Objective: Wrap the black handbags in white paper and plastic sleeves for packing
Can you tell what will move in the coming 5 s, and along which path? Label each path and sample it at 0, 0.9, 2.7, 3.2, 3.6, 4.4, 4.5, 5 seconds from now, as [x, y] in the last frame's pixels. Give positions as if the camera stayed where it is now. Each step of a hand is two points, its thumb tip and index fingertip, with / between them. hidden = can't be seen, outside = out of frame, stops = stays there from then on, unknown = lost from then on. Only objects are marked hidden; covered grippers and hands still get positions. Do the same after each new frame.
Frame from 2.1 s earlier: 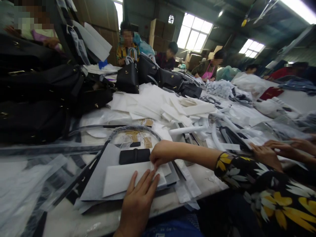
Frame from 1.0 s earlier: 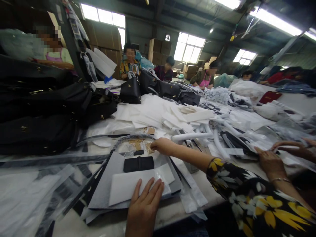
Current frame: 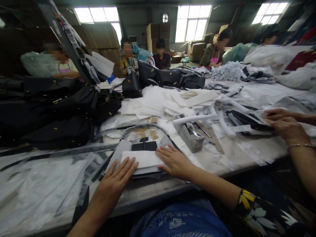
black handbag with white paper wrapping: [142, 158] [138, 152] [134, 143] [134, 140] [145, 143] [165, 172] [166, 172] [169, 173]
translucent plastic strip: hidden hidden [160, 166] [155, 171] [154, 202] [160, 145] [161, 145] [155, 139]
left hand: [129, 176]/[141, 165] [129, 174]/[129, 160] [128, 157]/[123, 144] [128, 155]/[123, 143] [133, 168]/[138, 161] [150, 197]/[160, 190] [151, 196]/[161, 190] [153, 201]/[164, 191]
right hand: [159, 167]/[156, 153] [143, 201]/[145, 194] [171, 177]/[166, 175] [156, 176]/[152, 163] [158, 198]/[149, 189] [156, 140]/[158, 139] [157, 141]/[158, 141] [149, 132]/[152, 128]

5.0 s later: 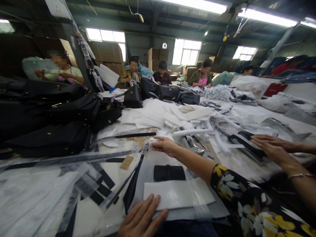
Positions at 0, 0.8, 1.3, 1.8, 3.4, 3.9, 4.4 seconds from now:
black handbag with white paper wrapping: [171, 188] [163, 190] [169, 190] [169, 189] hidden hidden hidden
left hand: [155, 223]/[167, 210] [157, 217]/[166, 209] [154, 217]/[167, 208] [153, 219]/[166, 208] unknown
right hand: [150, 143]/[152, 138] [165, 180]/[158, 174] [187, 176]/[168, 179] [186, 168]/[181, 174] [163, 144]/[159, 144] [158, 142]/[156, 135] [158, 140]/[156, 136]

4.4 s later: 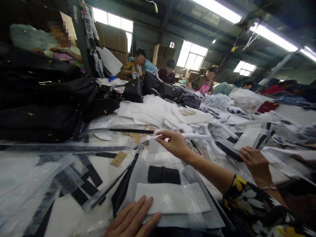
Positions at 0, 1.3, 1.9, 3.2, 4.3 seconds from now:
black handbag with white paper wrapping: hidden [168, 192] [170, 191] [152, 173] [159, 170]
translucent plastic strip: [154, 147] [152, 186] [153, 186] [141, 173] [144, 169]
right hand: [158, 139]/[156, 135] [157, 219]/[149, 213] [158, 230]/[148, 221] [149, 164]/[144, 163] outside

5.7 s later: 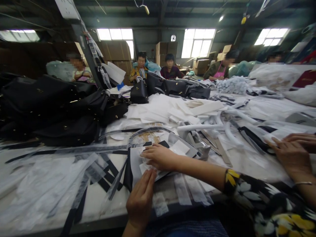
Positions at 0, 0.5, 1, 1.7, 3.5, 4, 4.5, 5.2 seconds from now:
translucent plastic strip: [146, 165] [148, 165] [147, 167] [150, 173] hidden hidden hidden [146, 172]
piece of clear tape: hidden hidden hidden hidden [203, 135] [208, 154] [196, 162] [147, 171]
left hand: [150, 182]/[156, 172] [151, 184]/[156, 171] [146, 186]/[155, 174] [145, 189]/[151, 182] unknown
right hand: [147, 164]/[142, 159] [163, 207]/[156, 205] [165, 229]/[158, 231] [150, 169]/[147, 169] [207, 128]/[204, 134] [211, 154]/[210, 158] [201, 166]/[199, 167] [149, 172]/[149, 168]

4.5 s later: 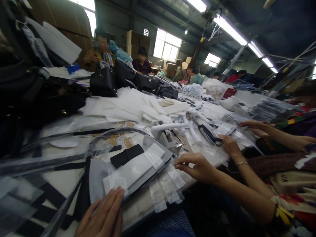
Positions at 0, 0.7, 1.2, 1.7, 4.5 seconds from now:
black handbag with white paper wrapping: hidden [123, 176] [126, 173] [125, 171] [134, 168]
piece of clear tape: [172, 164] [116, 186] [114, 184] [113, 183] hidden
right hand: [177, 167]/[175, 168] [118, 186]/[119, 181] [114, 186]/[116, 172] [107, 165]/[107, 159] [187, 148]/[184, 144]

